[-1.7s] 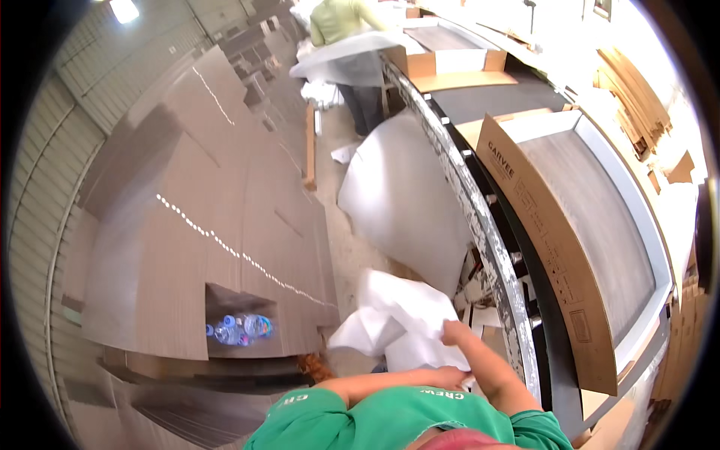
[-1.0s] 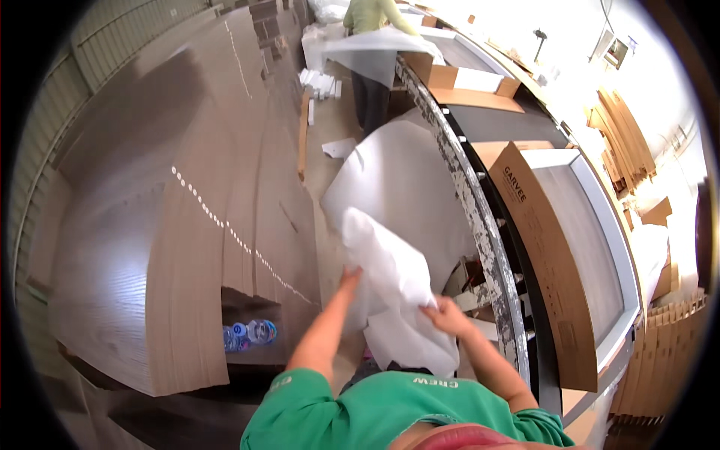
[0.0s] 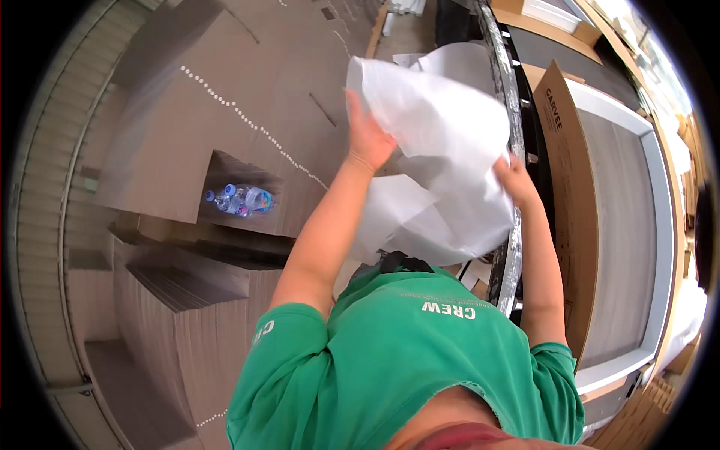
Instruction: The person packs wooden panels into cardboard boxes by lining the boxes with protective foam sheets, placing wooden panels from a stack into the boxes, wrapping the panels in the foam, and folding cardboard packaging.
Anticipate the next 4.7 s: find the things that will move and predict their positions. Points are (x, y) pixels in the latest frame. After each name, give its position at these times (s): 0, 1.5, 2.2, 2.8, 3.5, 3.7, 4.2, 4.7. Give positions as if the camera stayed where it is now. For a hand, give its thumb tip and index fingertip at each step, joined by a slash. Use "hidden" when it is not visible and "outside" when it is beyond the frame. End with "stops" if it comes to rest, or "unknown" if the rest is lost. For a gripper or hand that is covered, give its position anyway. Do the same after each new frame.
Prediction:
white foam sheet: (439, 157) (433, 155) (418, 163) (411, 178) (386, 209) (390, 248) (395, 206) (403, 161)
left hand: (371, 95)/(402, 92) (414, 135)/(427, 140) (403, 144)/(421, 150) (388, 146)/(407, 158) (378, 64)/(376, 62) (388, 180)/(403, 170) (352, 51)/(351, 52) (419, 61)/(424, 49)
right hand: (491, 160)/(483, 161) (435, 152)/(428, 154) (429, 125)/(425, 128) (444, 163)/(436, 162) outside (415, 360)/(434, 365) (375, 375)/(391, 382) (434, 425)/(442, 430)

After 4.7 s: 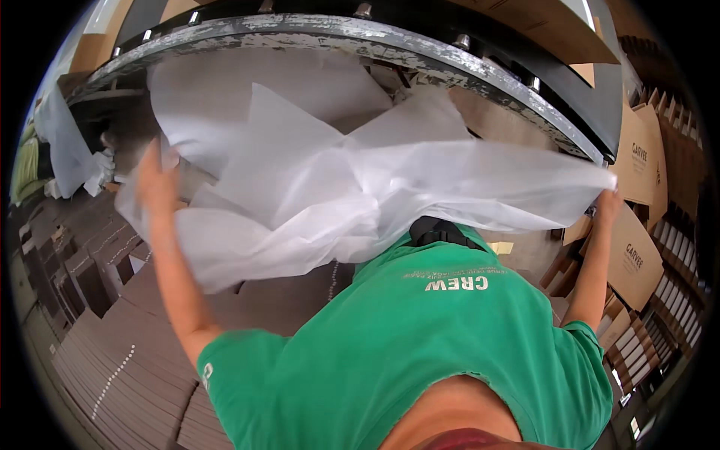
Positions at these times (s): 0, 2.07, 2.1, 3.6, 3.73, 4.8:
white foam sheet: (360, 197) (549, 197) (549, 185) outside outside outside
left hand: (181, 165)/(161, 158) (413, 80)/(419, 78) (375, 59)/(384, 54) unknown

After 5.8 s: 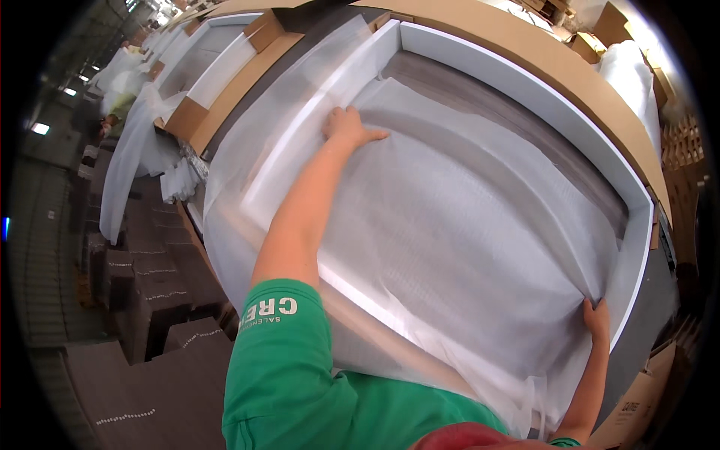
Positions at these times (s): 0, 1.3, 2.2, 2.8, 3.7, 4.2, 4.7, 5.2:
white foam sheet: (433, 231) (351, 297) stops
left hand: (383, 138)/(349, 114) outside outside outside outside outside unknown
right hand: (588, 298)/(603, 295) (550, 281)/(546, 259) outside/(243, 449) outside outside outside outside (477, 365)/(462, 350)

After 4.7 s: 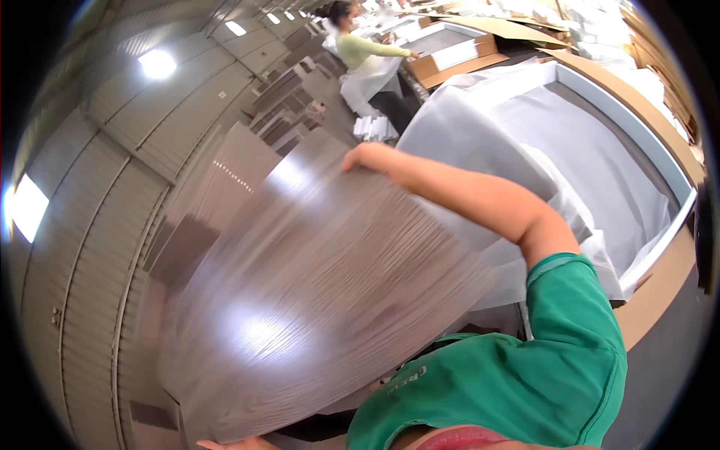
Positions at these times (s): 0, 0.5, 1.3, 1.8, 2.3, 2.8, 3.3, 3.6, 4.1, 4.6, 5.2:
white foam sheet: (540, 169) (540, 169) (540, 169) (540, 169) (540, 169) (540, 169) (540, 169) (540, 169) (540, 169) (492, 189) (469, 277)
gray wood-grain panel: (315, 292) (462, 259) (584, 147) (595, 142) (586, 150) (585, 141) stops
left hand: (202, 441)/(206, 416) (234, 389)/(231, 353) (474, 92)/(480, 90) (511, 92)/(515, 94) (514, 112)/(512, 125) (521, 111)/(524, 108) (528, 249)/(533, 245) (526, 345)/(537, 334) (523, 269)/(538, 238) (573, 249)/(568, 250) outside
right hand: (341, 165)/(344, 170) (574, 144)/(570, 160) unknown

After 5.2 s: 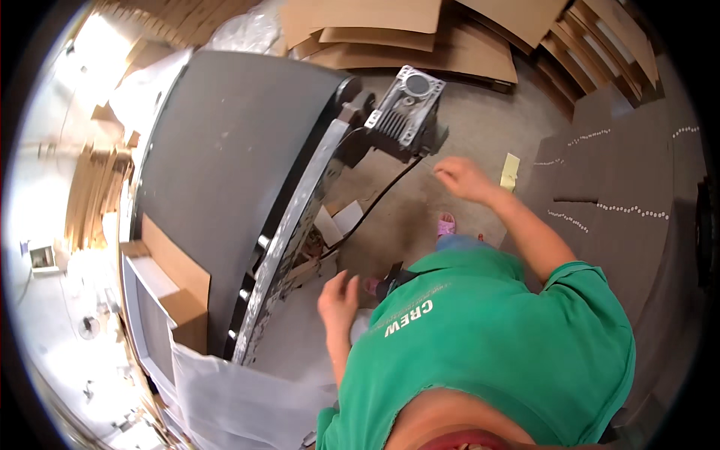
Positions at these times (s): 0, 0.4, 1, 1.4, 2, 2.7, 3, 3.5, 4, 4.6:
foam-lined Garvee cardboard box: (366, 16) (366, 16) (366, 16) (366, 16) outside outside outside (320, 18) (283, 86) (252, 119)
left hand: (356, 280)/(344, 273) (431, 148)/(423, 137) (475, 32)/(469, 26) (443, 63)/(431, 66) (481, 40)/(473, 47) outside outside (394, 10)/(371, 18) (389, 183)/(382, 179) (283, 230)/(244, 220)
right hand: (439, 180)/(437, 176) (513, 113)/(510, 112) (520, 56)/(517, 53) (470, 13)/(464, 11) (443, 18)/(443, 19) outside outside outside (293, 170)/(279, 165) (273, 212)/(273, 203)

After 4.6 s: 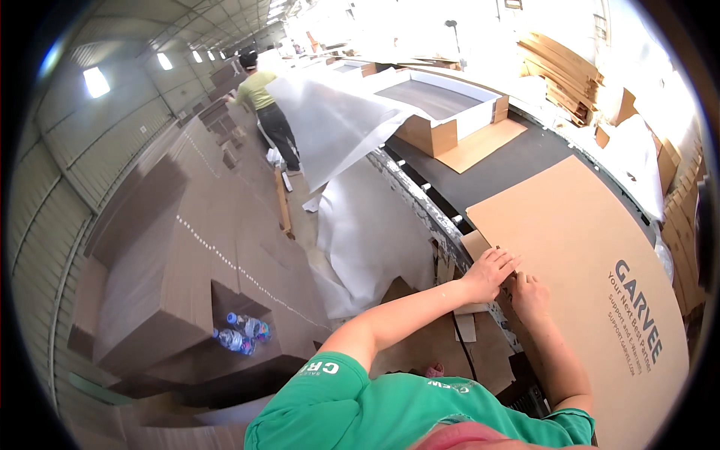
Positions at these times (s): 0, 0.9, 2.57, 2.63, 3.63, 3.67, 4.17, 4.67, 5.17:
foam-lined Garvee cardboard box: (585, 292) (518, 204) (570, 176) (568, 181) (484, 180) (484, 180) hidden hidden hidden
left hand: (498, 284)/(520, 258) (481, 241)/(481, 229) (473, 245)/(483, 234) (474, 245)/(483, 234) (434, 253)/(431, 242) (415, 256)/(412, 247) (292, 352)/(285, 354) outside unknown
right hand: (514, 281)/(520, 284) (549, 338)/(555, 331) (632, 161)/(641, 154) (619, 176)/(630, 168) (474, 190)/(471, 176) (451, 192)/(448, 179) (318, 317)/(306, 316) (341, 340)/(332, 342) (231, 435)/(231, 437)

